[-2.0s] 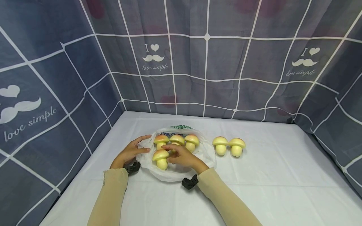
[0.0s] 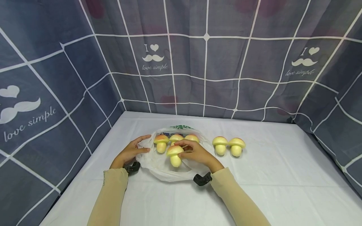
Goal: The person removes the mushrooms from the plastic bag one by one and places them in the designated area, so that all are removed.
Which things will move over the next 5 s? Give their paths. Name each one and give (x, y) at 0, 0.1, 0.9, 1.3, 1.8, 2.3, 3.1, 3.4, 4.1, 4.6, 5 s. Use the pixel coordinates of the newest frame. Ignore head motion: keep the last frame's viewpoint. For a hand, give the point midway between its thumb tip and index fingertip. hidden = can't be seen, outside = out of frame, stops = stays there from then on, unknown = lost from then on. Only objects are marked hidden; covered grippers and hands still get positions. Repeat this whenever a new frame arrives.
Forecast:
yellow toy mushroom: (175, 156) (176, 156) (185, 154) (190, 154) (196, 154) (202, 154) (213, 151) (218, 149) (228, 145) (235, 143) (241, 141)
right hand: (175, 151) (175, 151) (185, 150) (190, 150) (196, 151) (203, 150) (216, 147) (220, 146) (229, 141) (237, 139) (243, 137)

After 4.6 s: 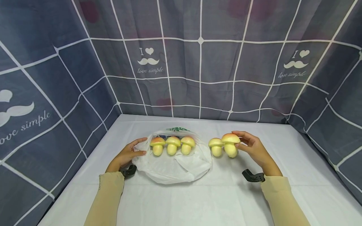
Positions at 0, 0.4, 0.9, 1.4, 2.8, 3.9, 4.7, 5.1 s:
yellow toy mushroom: (230, 144) (236, 142) (243, 141) (250, 144) (249, 151) stops
right hand: (233, 140) (238, 138) (247, 138) (253, 141) (251, 147) stops

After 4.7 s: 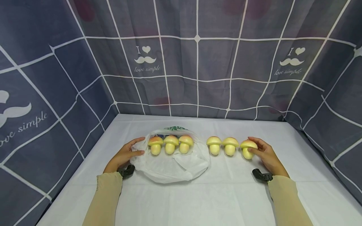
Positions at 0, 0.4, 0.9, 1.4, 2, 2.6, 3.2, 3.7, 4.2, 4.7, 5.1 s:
right hand: (247, 144) (248, 143) (253, 139) (254, 136) (243, 139) (232, 142) (218, 142) (209, 143) (202, 143) (194, 142) (191, 139)

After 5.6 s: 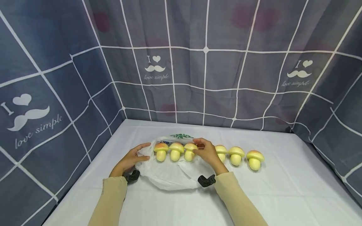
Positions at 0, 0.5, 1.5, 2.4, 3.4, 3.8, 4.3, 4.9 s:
yellow toy mushroom: (190, 152) (190, 152) (194, 154) (206, 160) (219, 168) stops
right hand: (192, 147) (192, 148) (194, 151) (208, 156) (221, 164) (222, 167) (221, 168) (223, 166)

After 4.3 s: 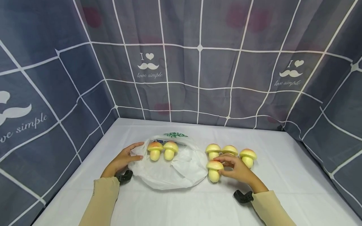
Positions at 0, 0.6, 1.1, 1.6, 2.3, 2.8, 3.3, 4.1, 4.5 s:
right hand: (216, 167) (218, 165) (218, 165) (219, 163) (217, 158) (207, 150) (195, 144) (179, 142) (176, 143)

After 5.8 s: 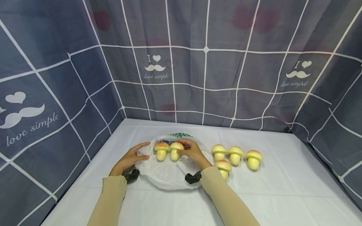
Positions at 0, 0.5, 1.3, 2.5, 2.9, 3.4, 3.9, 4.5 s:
yellow toy mushroom: (176, 151) (177, 151) (183, 152) (206, 156) (215, 157) (227, 158) (234, 160) (242, 164)
right hand: (176, 148) (176, 147) (182, 147) (206, 152) (217, 152) (228, 155) (236, 156) (244, 161)

